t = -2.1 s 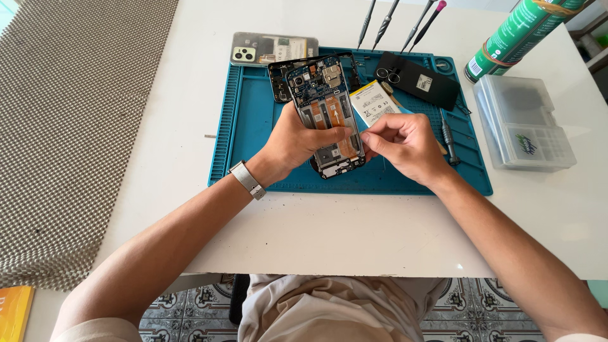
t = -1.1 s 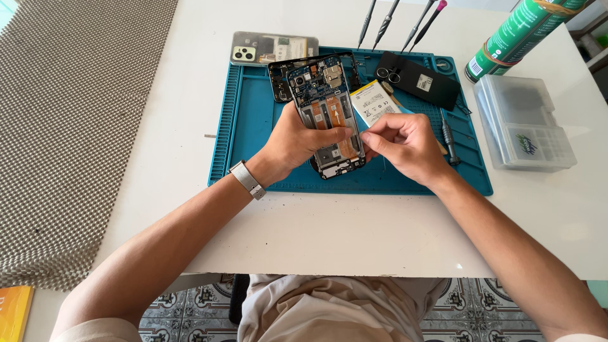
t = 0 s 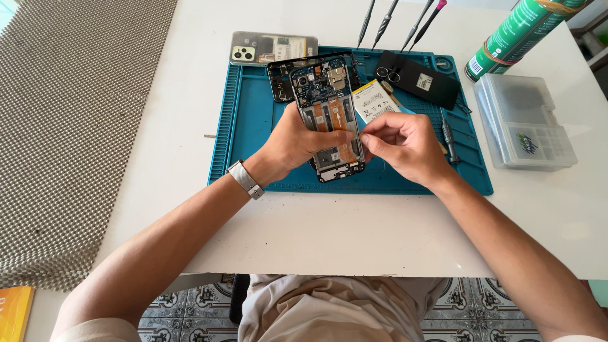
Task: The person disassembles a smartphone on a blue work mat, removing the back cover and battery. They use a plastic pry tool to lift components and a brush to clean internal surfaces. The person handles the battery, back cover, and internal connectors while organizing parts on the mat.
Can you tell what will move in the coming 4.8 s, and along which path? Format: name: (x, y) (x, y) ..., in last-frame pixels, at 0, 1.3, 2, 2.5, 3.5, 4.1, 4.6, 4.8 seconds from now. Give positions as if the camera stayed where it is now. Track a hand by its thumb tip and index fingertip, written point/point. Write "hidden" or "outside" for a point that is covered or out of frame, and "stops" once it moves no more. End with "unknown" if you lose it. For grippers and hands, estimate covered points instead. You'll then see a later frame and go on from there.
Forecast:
opened smartphone with exposed circuit board: (329, 119) (330, 123) (335, 128) (335, 128) (334, 130) (336, 131) stops
left hand: (349, 139)/(347, 123) (350, 142)/(349, 125) (353, 148)/(352, 130) (353, 148)/(352, 129) (353, 151)/(353, 132) (353, 153)/(353, 134) stops
right hand: (365, 140)/(362, 139) (365, 138)/(366, 144) (369, 133)/(368, 146) (367, 134)/(367, 145) (365, 136)/(366, 149) (368, 133)/(368, 141) (370, 133)/(363, 139) (373, 128)/(365, 140)

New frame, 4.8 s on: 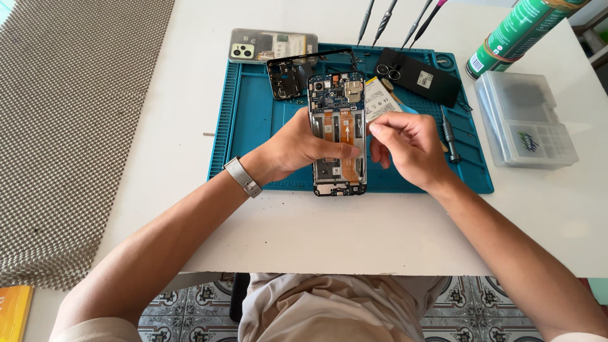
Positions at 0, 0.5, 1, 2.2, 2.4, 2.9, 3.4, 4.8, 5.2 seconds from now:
opened smartphone with exposed circuit board: (337, 134) (342, 141) (342, 142) (344, 148) stops
left hand: (354, 156)/(357, 135) (357, 165)/(357, 144) (356, 168)/(356, 147) (357, 175)/(356, 153) stops
right hand: (374, 128)/(365, 139) (374, 126)/(368, 136) (373, 127)/(369, 139) (373, 127)/(372, 148) stops

